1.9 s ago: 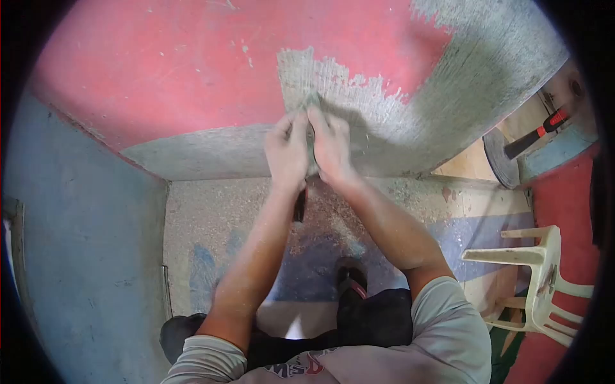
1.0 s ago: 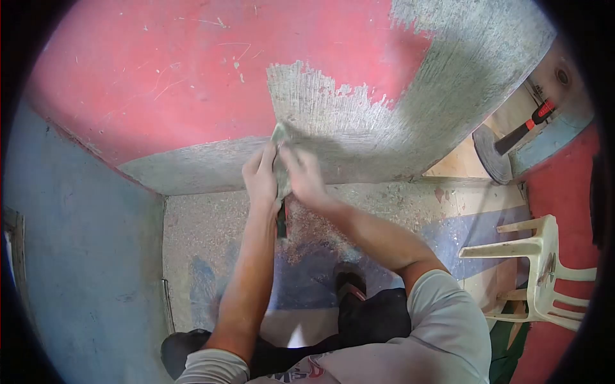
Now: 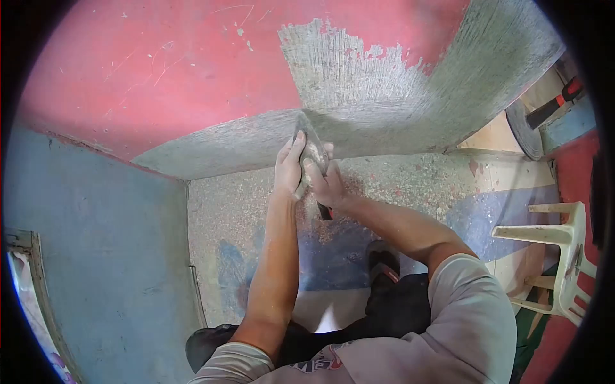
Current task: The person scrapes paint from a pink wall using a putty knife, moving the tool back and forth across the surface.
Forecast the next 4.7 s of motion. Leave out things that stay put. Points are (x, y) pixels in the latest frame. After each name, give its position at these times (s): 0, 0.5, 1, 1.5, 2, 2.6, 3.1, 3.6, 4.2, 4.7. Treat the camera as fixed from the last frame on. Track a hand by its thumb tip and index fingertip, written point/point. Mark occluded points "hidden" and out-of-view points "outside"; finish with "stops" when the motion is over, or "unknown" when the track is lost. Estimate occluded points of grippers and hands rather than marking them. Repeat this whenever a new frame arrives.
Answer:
pointed metal trowel with red and black handle: (314, 159) (312, 152) (310, 155) (315, 155) (306, 162) (305, 164) (309, 164) (301, 153) (292, 145) (298, 154)
left hand: (302, 135)/(316, 136) (299, 126)/(313, 128) (298, 124)/(310, 128) (302, 126)/(312, 129) (295, 131)/(305, 135) (296, 134)/(304, 130) (298, 134)/(300, 126) (288, 117)/(291, 108) (279, 107)/(279, 98) (286, 118)/(285, 110)
right hand: (307, 162)/(301, 160) (304, 158)/(301, 158) (304, 153)/(298, 150) (308, 154)/(303, 145) (304, 130)/(303, 134) (304, 126)/(306, 141) (305, 123)/(307, 134) (295, 101)/(298, 115) (289, 94)/(291, 109) (293, 105)/(294, 121)

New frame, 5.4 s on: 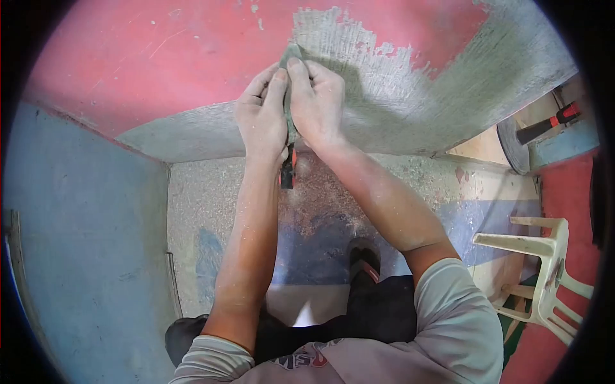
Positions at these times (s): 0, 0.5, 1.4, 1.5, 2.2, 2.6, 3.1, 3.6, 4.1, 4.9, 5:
pointed metal trowel with red and black handle: (289, 120) (297, 141) (293, 159) (294, 156) (287, 138) (288, 138) (289, 152) (290, 156) (285, 140) (284, 148) (279, 137)
left hand: (282, 75)/(286, 69) (288, 103)/(289, 98) (286, 125)/(286, 119) (285, 123)/(286, 117) (280, 101)/(283, 95) (282, 97)/(282, 89) (279, 112)/(280, 105) (281, 120)/(283, 113) (277, 107)/(278, 99) (278, 112)/(280, 106) (272, 103)/(274, 96)
right hand: (295, 68)/(295, 83) (299, 93)/(298, 107) (295, 115)/(295, 128) (295, 112)/(296, 124) (291, 91)/(290, 106) (294, 86)/(292, 100) (292, 100)/(291, 114) (291, 110)/(292, 125) (287, 95)/(289, 109) (288, 101)/(291, 115) (285, 90)/(287, 104)

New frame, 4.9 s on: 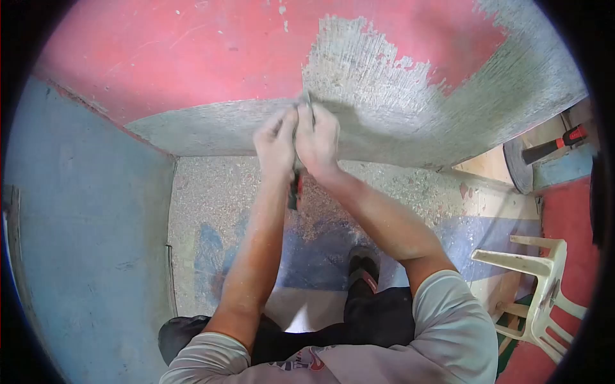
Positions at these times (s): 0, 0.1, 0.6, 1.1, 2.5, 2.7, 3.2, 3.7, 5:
pointed metal trowel with red and black handle: (296, 152) (292, 141) (292, 141) (296, 154) (296, 166) (291, 146) (289, 142) (293, 154) (286, 161)
left hand: (293, 116)/(295, 110) (289, 106)/(290, 99) (290, 103)/(292, 97) (290, 116)/(292, 111) (289, 127)/(291, 121) (285, 108)/(288, 101) (282, 101)/(285, 95) (285, 115)/(286, 109) (278, 120)/(279, 116)
right hand: (304, 106)/(306, 120) (302, 95)/(303, 108) (301, 93)/(298, 108) (302, 105)/(300, 120) (298, 117)/(297, 131) (296, 100)/(296, 114) (292, 92)/(292, 109) (296, 105)/(297, 120) (291, 111)/(290, 125)

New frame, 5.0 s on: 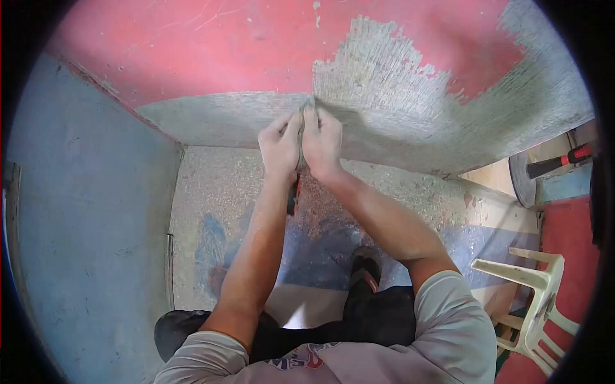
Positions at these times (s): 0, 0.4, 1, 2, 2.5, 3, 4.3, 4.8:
pointed metal trowel with red and black handle: (301, 156) (303, 153) (307, 140) (298, 122) (296, 134) (295, 154) (291, 135) (296, 153)
left hand: (296, 115)/(297, 110) (301, 110)/(301, 106) (303, 99)/(303, 93) (297, 77)/(300, 69) (292, 96)/(295, 89) (293, 117)/(294, 112) (289, 92)/(290, 86) (292, 109)/(295, 105)
right hand: (310, 106)/(307, 120) (314, 101)/(310, 115) (318, 87)/(316, 106) (312, 64)/(305, 80) (305, 85)/(300, 102) (303, 109)/(300, 123) (304, 85)/(297, 99) (306, 100)/(302, 113)

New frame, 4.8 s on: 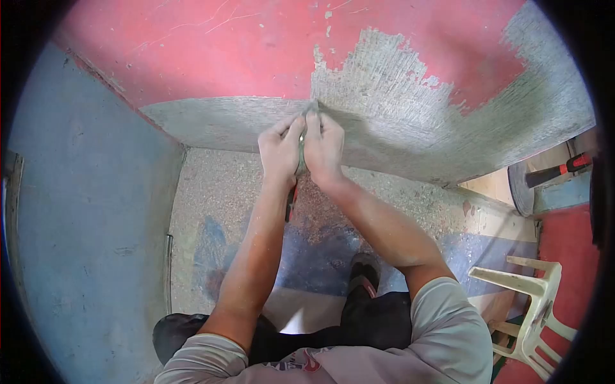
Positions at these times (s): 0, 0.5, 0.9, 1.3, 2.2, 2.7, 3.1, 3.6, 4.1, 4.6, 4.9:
pointed metal trowel with red and black handle: (301, 159) (299, 156) (308, 153) (311, 148) (307, 148) (295, 165) (338, 207) (337, 207) (280, 223) (297, 153) (311, 136)
left hand: (299, 115)/(301, 111) (298, 111)/(299, 106) (304, 105)/(305, 98) (306, 103)/(306, 94) (306, 102)/(307, 94) (288, 117)/(291, 130) (199, 188)/(200, 195) (205, 174)/(205, 182) (215, 160)/(212, 168) (253, 125)/(255, 141) (281, 116)/(304, 129)
right hand: (312, 107)/(308, 120) (310, 104)/(307, 118) (319, 94)/(313, 108) (322, 97)/(316, 110) (321, 89)/(313, 106) (305, 130)/(299, 139) (293, 214)/(304, 201) (312, 215)/(315, 199) (266, 196)/(265, 199) (302, 114)/(295, 115) (335, 95)/(327, 92)

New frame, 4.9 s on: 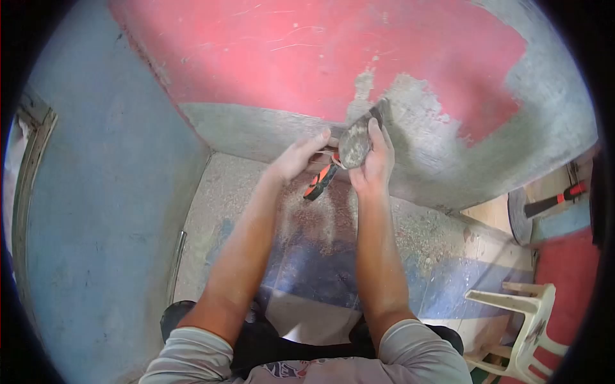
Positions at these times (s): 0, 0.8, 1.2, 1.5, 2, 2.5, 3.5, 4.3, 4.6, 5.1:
pointed metal trowel with red and black handle: (350, 152) (351, 149) (347, 151) (346, 144) (340, 143) (343, 143) (342, 165) (343, 152) (346, 150) (344, 145)
left hand: (326, 132)/(340, 146) (338, 138)/(347, 140) (336, 136)/(347, 142) (333, 125)/(345, 131) (330, 124)/(340, 132) (332, 125)/(342, 130) (329, 117)/(327, 106) (328, 126)/(330, 125) (342, 132)/(350, 135) (337, 127)/(344, 133)
right hand: (372, 122)/(366, 118) (347, 149)/(355, 138) (342, 151)/(353, 139) (340, 140)/(352, 128) (333, 138)/(344, 128) (338, 141)/(345, 133) (347, 161)/(347, 155) (348, 147)/(350, 140) (347, 145)/(347, 139) (346, 136)/(344, 130)

